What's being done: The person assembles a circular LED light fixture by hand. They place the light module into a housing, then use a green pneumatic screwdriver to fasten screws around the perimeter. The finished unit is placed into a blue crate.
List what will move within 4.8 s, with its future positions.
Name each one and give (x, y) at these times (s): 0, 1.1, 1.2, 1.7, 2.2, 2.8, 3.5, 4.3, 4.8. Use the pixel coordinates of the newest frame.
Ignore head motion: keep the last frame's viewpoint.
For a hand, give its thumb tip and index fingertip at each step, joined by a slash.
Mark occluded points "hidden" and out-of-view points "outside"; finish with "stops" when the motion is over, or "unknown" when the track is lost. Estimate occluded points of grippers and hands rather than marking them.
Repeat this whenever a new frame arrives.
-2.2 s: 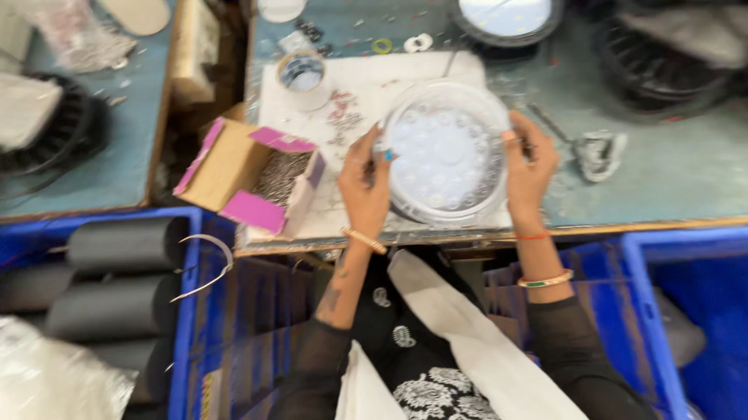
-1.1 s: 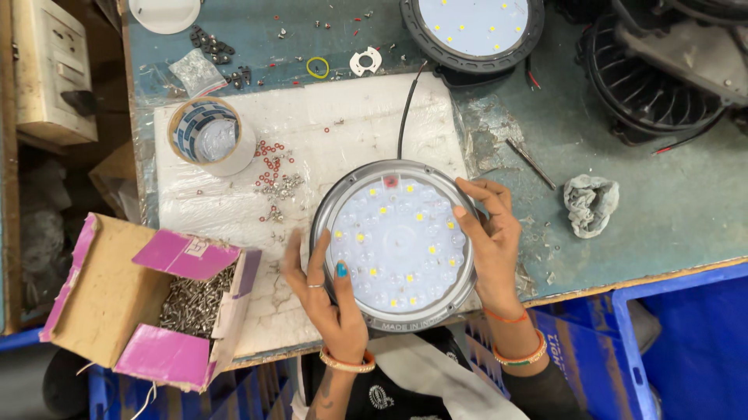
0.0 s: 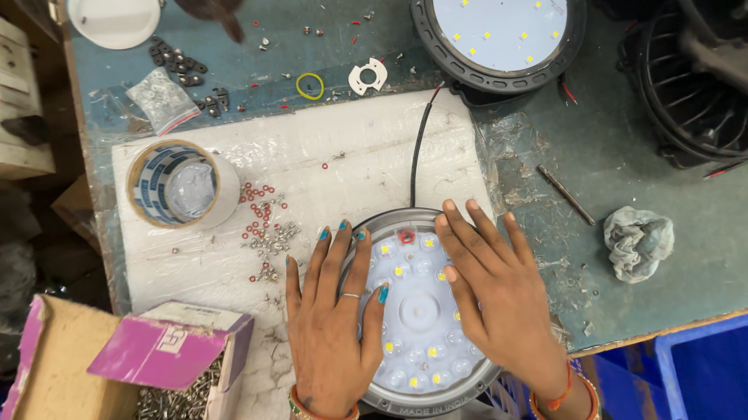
round LED light fixture with clear lens cover: (416, 312) (399, 320) (395, 315) (399, 309) (397, 317) (394, 323) (408, 320) (392, 317) (395, 304)
left hand: (375, 294)/(363, 239) (422, 312)/(397, 251) (420, 312)/(393, 252) (401, 312)/(374, 260) (325, 327)/(310, 272) (368, 325)/(329, 274) (376, 328)/(328, 279) (418, 364)/(363, 295) (455, 409)/(460, 318)
right hand: (452, 270)/(440, 218) (443, 274)/(436, 225) (437, 274)/(431, 224) (440, 267)/(421, 226) (457, 267)/(406, 237) (447, 248)/(418, 216) (456, 271)/(454, 241) (442, 217)/(429, 205) (398, 225)/(382, 207)

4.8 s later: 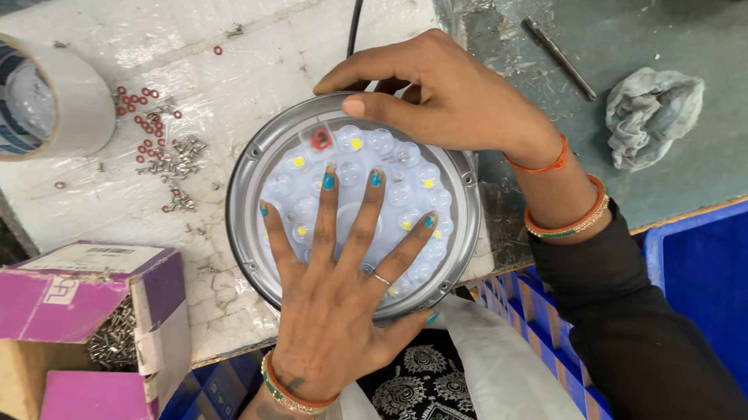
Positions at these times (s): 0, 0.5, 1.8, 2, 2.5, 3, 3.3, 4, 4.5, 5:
round LED light fixture with clear lens cover: (353, 210) (353, 214) (352, 218) (351, 217) (361, 206) (362, 179) (357, 183) stops
left hand: (428, 315)/(432, 221) (270, 270)/(218, 233) (291, 281)/(257, 231) (289, 279)/(257, 226) (283, 233)/(265, 191) (299, 216)/(273, 174) (298, 214)/(271, 175) (295, 223)/(266, 180) (295, 218)/(267, 176) (295, 216)/(269, 174)
right hand: (349, 109)/(330, 88) (416, 112)/(423, 101) (421, 142)/(426, 117) (418, 135)/(420, 111) (435, 146)/(439, 124) (442, 124)/(455, 89) (445, 125)/(456, 93) (451, 116)/(449, 87) unknown

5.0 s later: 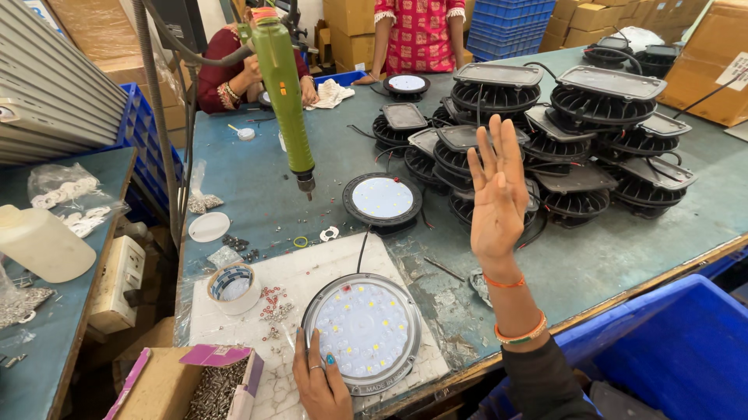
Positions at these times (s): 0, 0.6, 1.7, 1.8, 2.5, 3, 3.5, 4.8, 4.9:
left hand: (326, 360)/(314, 334) (326, 359)/(312, 333) (326, 369)/(306, 347) (328, 369)/(306, 347) (329, 375)/(318, 356) (327, 374)/(320, 358) (307, 370)/(304, 347) (318, 359)/(313, 334) (319, 359)/(314, 334)
right hand: (502, 175)/(507, 123) (397, 309)/(397, 284) (401, 317)/(405, 294) (399, 319)/(405, 295) (404, 314)/(407, 290) (404, 309)/(407, 289) (396, 314)/(396, 296) (401, 310)/(413, 285) (401, 310)/(411, 286)

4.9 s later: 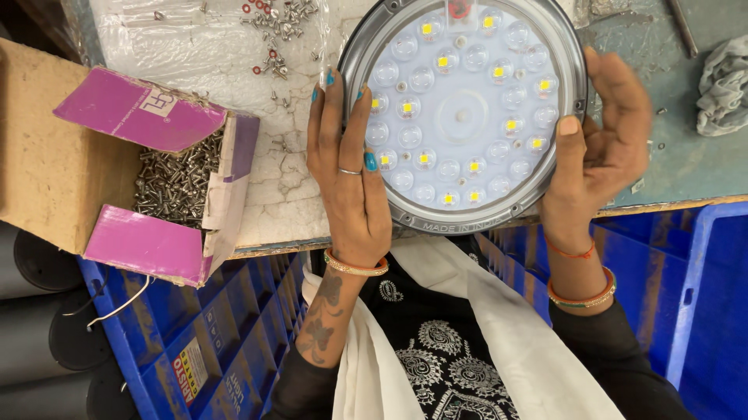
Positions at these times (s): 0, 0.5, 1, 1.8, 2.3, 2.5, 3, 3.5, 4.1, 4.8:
round LED light fixture with clear lens cover: (460, 111) (460, 108) (454, 106) (445, 110) (454, 111) (455, 113) (462, 117) stops
left hand: (369, 160)/(365, 104) (382, 163)/(375, 103) (378, 159)/(369, 101) (378, 165)/(375, 100) (382, 164)/(382, 103) (380, 163)/(382, 103) (551, 130)/(544, 32) (552, 142)/(557, 44) (545, 141)/(551, 44) (547, 145)/(543, 58)
right hand: (563, 115)/(613, 60) (571, 114)/(583, 61) (568, 110)/(585, 50) (599, 96)/(582, 55) (573, 108)/(590, 58) (576, 110)/(592, 65) (585, 108)/(608, 58) (591, 103)/(594, 66) (594, 96)/(587, 62) (660, 114)/(672, 67)

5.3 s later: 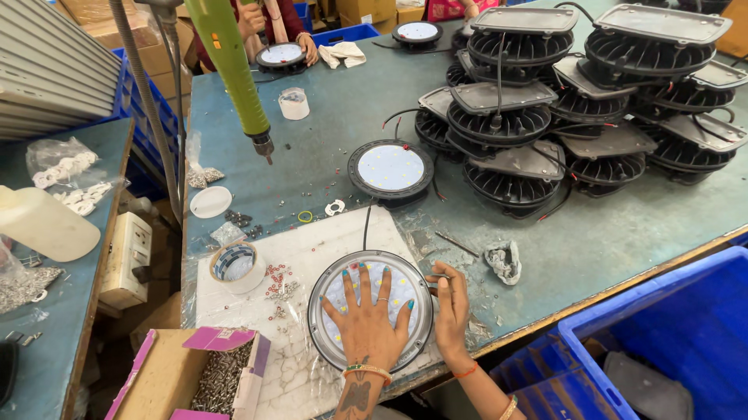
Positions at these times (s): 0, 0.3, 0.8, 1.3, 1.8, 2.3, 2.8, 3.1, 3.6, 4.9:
green pneumatic screwdriver: (231, 64) (231, 64) (231, 64) (231, 64) (231, 64) (231, 64) (231, 64) (231, 64) (231, 64) (225, 113)
left hand: (406, 306)/(385, 266) (405, 307)/(385, 267) (405, 305)/(384, 267) (407, 307)/(385, 271) (300, 269)/(282, 243) (257, 292)/(249, 271) (255, 292)/(252, 272) (237, 290)/(251, 265) (258, 305)/(267, 296) (222, 380)/(219, 372)
right hand: (444, 278)/(435, 263) (442, 278)/(433, 264) (441, 275)/(430, 263) (442, 275)/(428, 267) (443, 278)/(430, 269) (441, 277)/(428, 269) (442, 276)/(427, 269) (440, 276)/(427, 269) (433, 278)/(422, 271) (241, 93)/(254, 77)

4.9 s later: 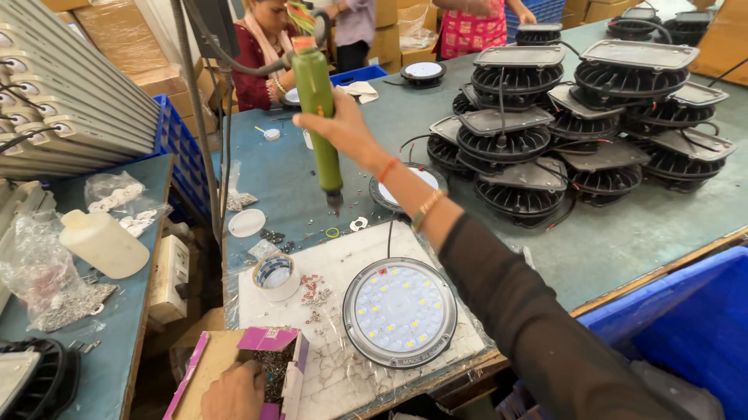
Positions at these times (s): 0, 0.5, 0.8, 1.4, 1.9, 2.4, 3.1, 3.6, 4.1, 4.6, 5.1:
green pneumatic screwdriver: (318, 123) (406, 195) (436, 221) (414, 269) (381, 283) (375, 270) (396, 241) (398, 225) (389, 224) (385, 222) (410, 236)
small metal screw: hidden hidden hidden (380, 339) (400, 336) (407, 330) (415, 320) (418, 316) (414, 313) (413, 310) hidden
left hand: (263, 375)/(260, 370) (253, 364)/(250, 360) (256, 364)/(255, 347) (384, 347)/(373, 334) (401, 343)/(397, 334) (406, 337)/(402, 329) (417, 324)/(409, 318) (421, 321)/(415, 316) (418, 318)/(409, 311) (414, 317)/(407, 307) (416, 358)/(428, 324)
right hand: (297, 118)/(305, 105) (376, 166)/(364, 164) (420, 160)/(376, 172) (420, 187)/(374, 216) (408, 224)/(364, 243) (411, 226)/(370, 239) (425, 231)/(387, 236) (427, 228)/(389, 230) (426, 222)/(387, 229) (424, 220)/(387, 226) (448, 252)/(409, 251)

